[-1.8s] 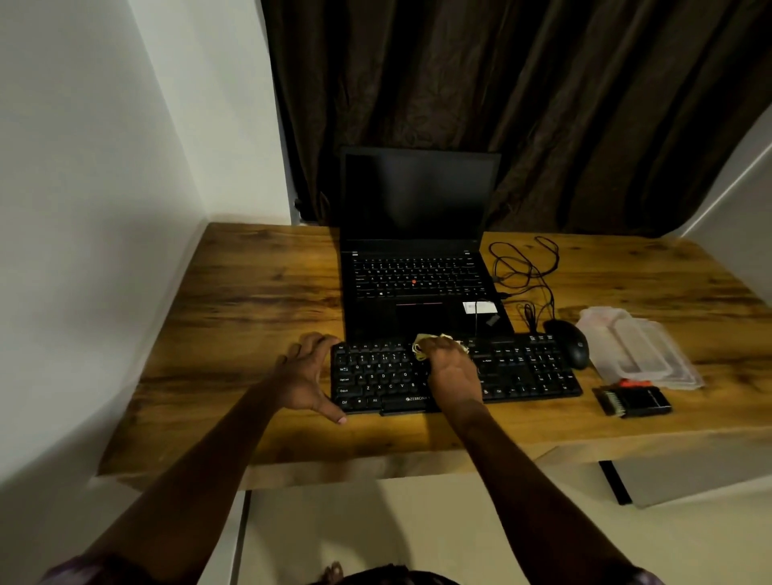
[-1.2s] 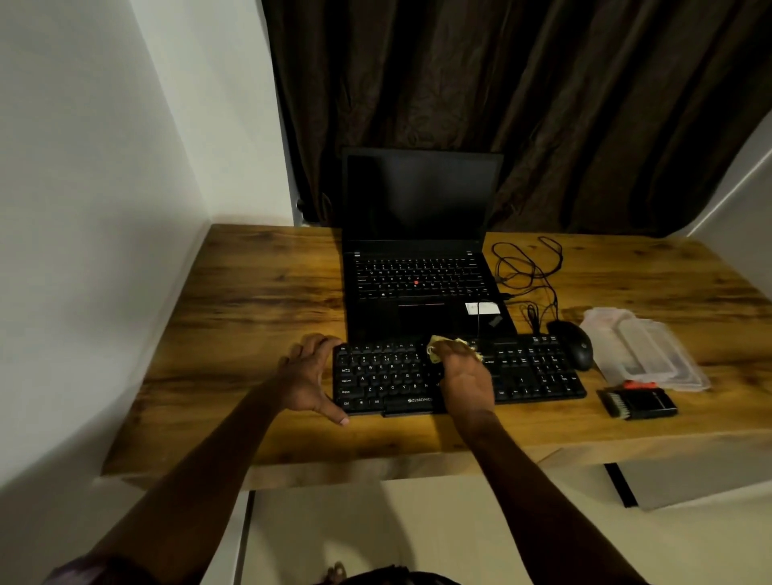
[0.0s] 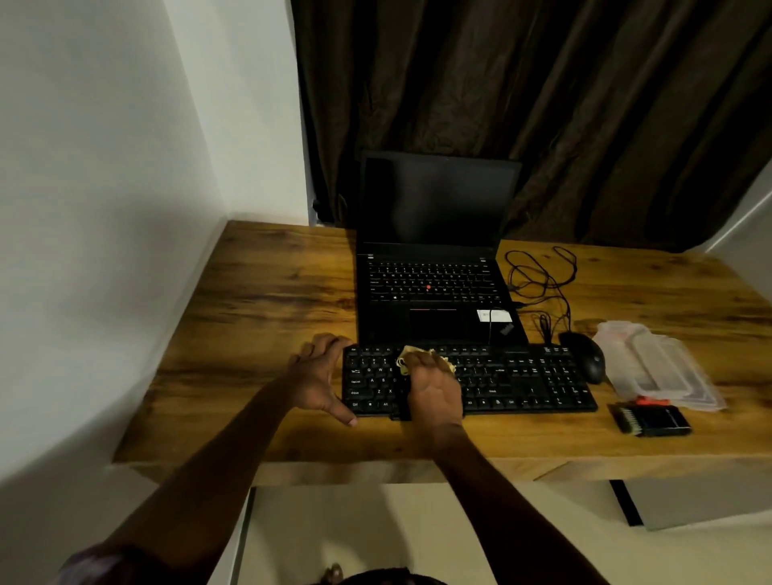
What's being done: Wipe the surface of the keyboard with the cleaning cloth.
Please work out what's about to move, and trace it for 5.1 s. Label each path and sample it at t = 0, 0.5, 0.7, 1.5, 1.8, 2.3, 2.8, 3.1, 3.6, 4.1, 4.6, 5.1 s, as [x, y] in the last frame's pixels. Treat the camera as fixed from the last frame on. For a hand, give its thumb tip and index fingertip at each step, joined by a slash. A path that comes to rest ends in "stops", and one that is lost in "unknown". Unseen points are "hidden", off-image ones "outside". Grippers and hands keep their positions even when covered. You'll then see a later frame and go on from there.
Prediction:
yellow cleaning cloth: [420, 358] [385, 364] [374, 364] [399, 371] [385, 374] [399, 375] [425, 375] [412, 374] [435, 372] [462, 372] [484, 375] [491, 382]
right hand: [419, 378]/[408, 347] [374, 392]/[369, 362] [361, 397]/[359, 361] [389, 392]/[385, 363] [378, 398]/[372, 367] [392, 396]/[385, 367] [412, 394]/[413, 365] [396, 399]/[398, 363] [445, 399]/[427, 358] [462, 396]/[455, 360] [490, 405]/[479, 366] [494, 411]/[487, 374]

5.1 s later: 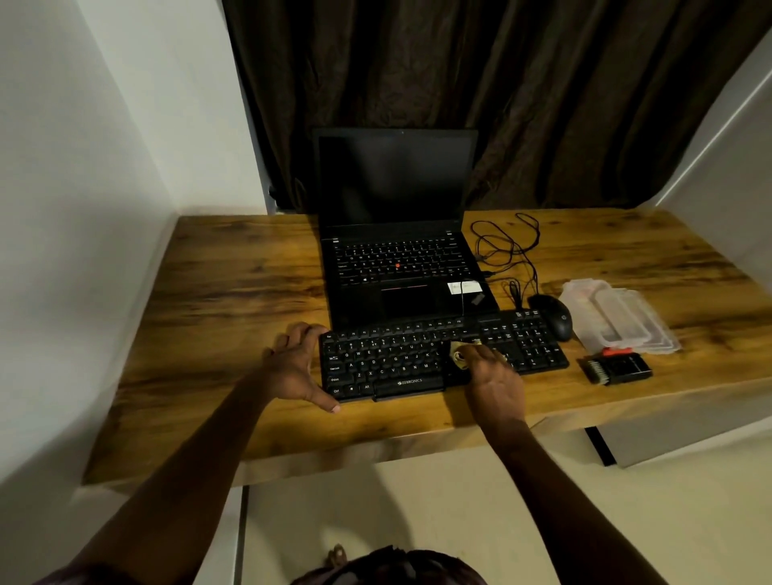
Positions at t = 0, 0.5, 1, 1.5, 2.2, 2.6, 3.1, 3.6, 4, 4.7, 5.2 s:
yellow cleaning cloth: [467, 352] [449, 353] [416, 357] [390, 358] [352, 372] [348, 375] [346, 381] [368, 377] [382, 375] [408, 371] [441, 366]
right hand: [472, 380]/[462, 345] [448, 381]/[438, 342] [414, 380]/[400, 348] [386, 376]/[376, 349] [344, 394]/[339, 372] [343, 420]/[340, 397] [350, 402]/[335, 375] [372, 396]/[358, 371] [389, 399]/[373, 372] [414, 398]/[401, 365] [447, 398]/[434, 354]

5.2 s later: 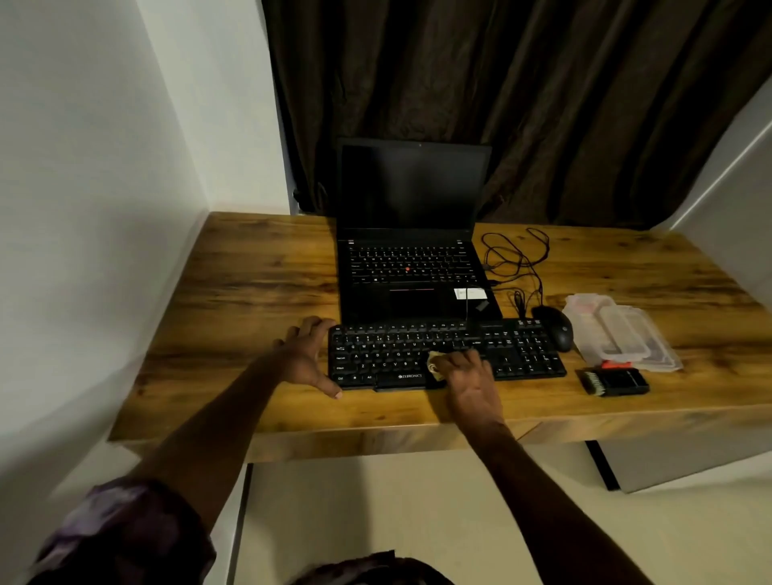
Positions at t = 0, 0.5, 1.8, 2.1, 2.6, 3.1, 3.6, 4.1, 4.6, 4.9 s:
yellow cleaning cloth: [440, 363] [450, 364] [467, 371] [424, 376] [384, 377] [343, 375] [385, 371] [435, 372] [481, 372] [530, 372]
left hand: [339, 398]/[335, 321] [339, 398]/[335, 321] [338, 399]/[335, 321] [339, 400]/[335, 322] [338, 401]/[335, 321] [333, 397]/[335, 320] [336, 400]/[335, 321] [387, 397]/[365, 311] [440, 390]/[426, 334] [439, 392]/[425, 333]
right hand: [444, 394]/[434, 352] [459, 387]/[443, 352] [475, 407]/[464, 376] [430, 412]/[420, 379] [385, 412]/[379, 382] [338, 402]/[334, 380] [386, 422]/[378, 382] [441, 392]/[423, 364] [489, 399]/[473, 372] [533, 404]/[523, 379]

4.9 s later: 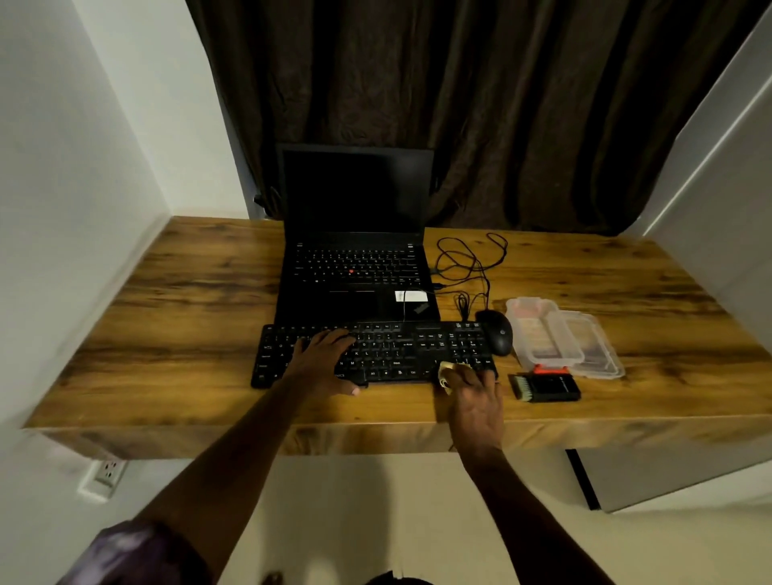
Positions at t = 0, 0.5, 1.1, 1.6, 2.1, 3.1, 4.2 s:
yellow cleaning cloth: [451, 374] [445, 368] [448, 373] [461, 373] [470, 370] [472, 358] [473, 348]
right hand: [452, 407]/[445, 381] [443, 384]/[440, 357] [450, 424]/[445, 386] [466, 422]/[459, 383] [469, 421]/[466, 377] [467, 400]/[465, 360] [467, 390]/[470, 349]

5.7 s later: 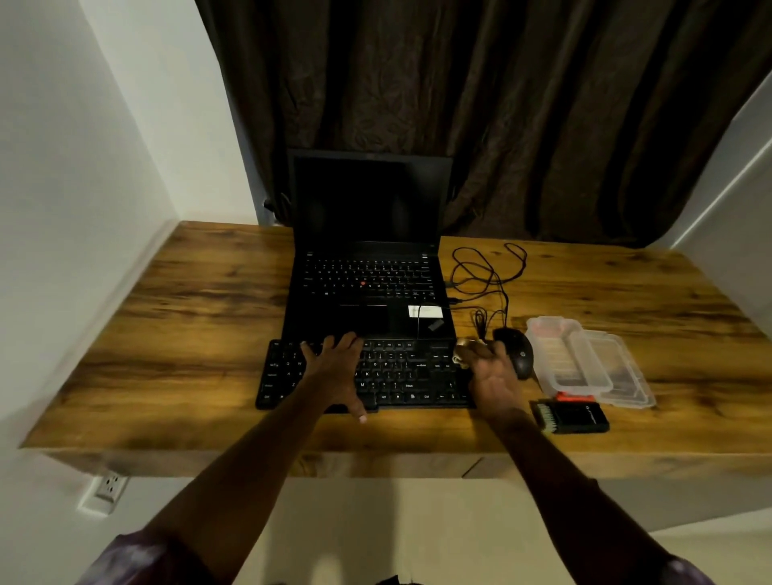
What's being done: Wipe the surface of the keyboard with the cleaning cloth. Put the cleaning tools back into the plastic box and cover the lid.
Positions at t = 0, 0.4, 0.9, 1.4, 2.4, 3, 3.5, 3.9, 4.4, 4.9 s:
yellow cleaning cloth: [466, 351] [455, 355] [427, 361] [402, 368] [323, 380] [438, 371] [626, 347] [608, 357] [636, 362] [646, 368]
left hand: [365, 421]/[359, 337] [365, 421]/[359, 337] [364, 422]/[361, 338] [366, 422]/[363, 338] [366, 402]/[368, 360] [424, 363]/[420, 359] [515, 361]/[512, 348] [554, 391]/[563, 361] [549, 388]/[558, 358] [557, 428]/[549, 394]
right hand: [480, 378]/[461, 344] [462, 384]/[448, 346] [440, 392]/[426, 349] [413, 400]/[400, 357] [391, 384]/[385, 366] [456, 356]/[452, 354] [596, 333]/[585, 344] [574, 346]/[588, 348] [579, 346]/[582, 354] [572, 435]/[566, 394]

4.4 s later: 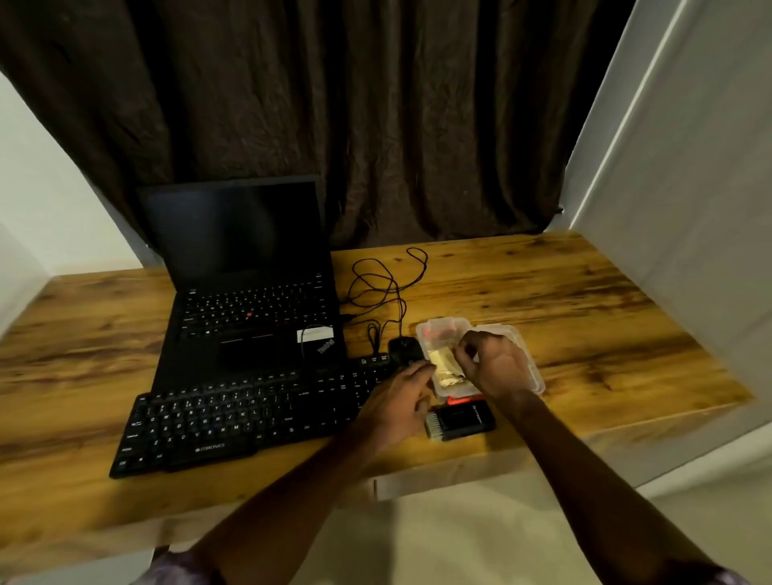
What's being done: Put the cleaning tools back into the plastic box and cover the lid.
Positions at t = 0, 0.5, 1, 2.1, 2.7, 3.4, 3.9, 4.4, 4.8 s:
yellow cleaning cloth: [446, 367] [430, 377] stops
black retractable cleaning brush: [461, 420] [453, 423] [448, 424] [380, 340] [397, 352] [445, 358] stops
clear plastic lid: [515, 356] [515, 356] [515, 356] [515, 356] [515, 356] [515, 356] [515, 356] [503, 356] [483, 313]
left hand: [428, 395]/[436, 362] [442, 436]/[436, 400] [420, 430]/[435, 398] [360, 328]/[384, 330] [378, 334]/[399, 337] [428, 404]/[446, 372] [431, 409]/[444, 371] [431, 403]/[437, 366] [426, 397]/[437, 366]
right hand: [455, 347]/[464, 353] [454, 440]/[449, 397] [443, 437]/[444, 400] [384, 327]/[373, 319] [400, 343]/[390, 328] [453, 350]/[453, 346] [475, 326]/[487, 332] [504, 377]/[534, 361] [492, 326]/[498, 322]

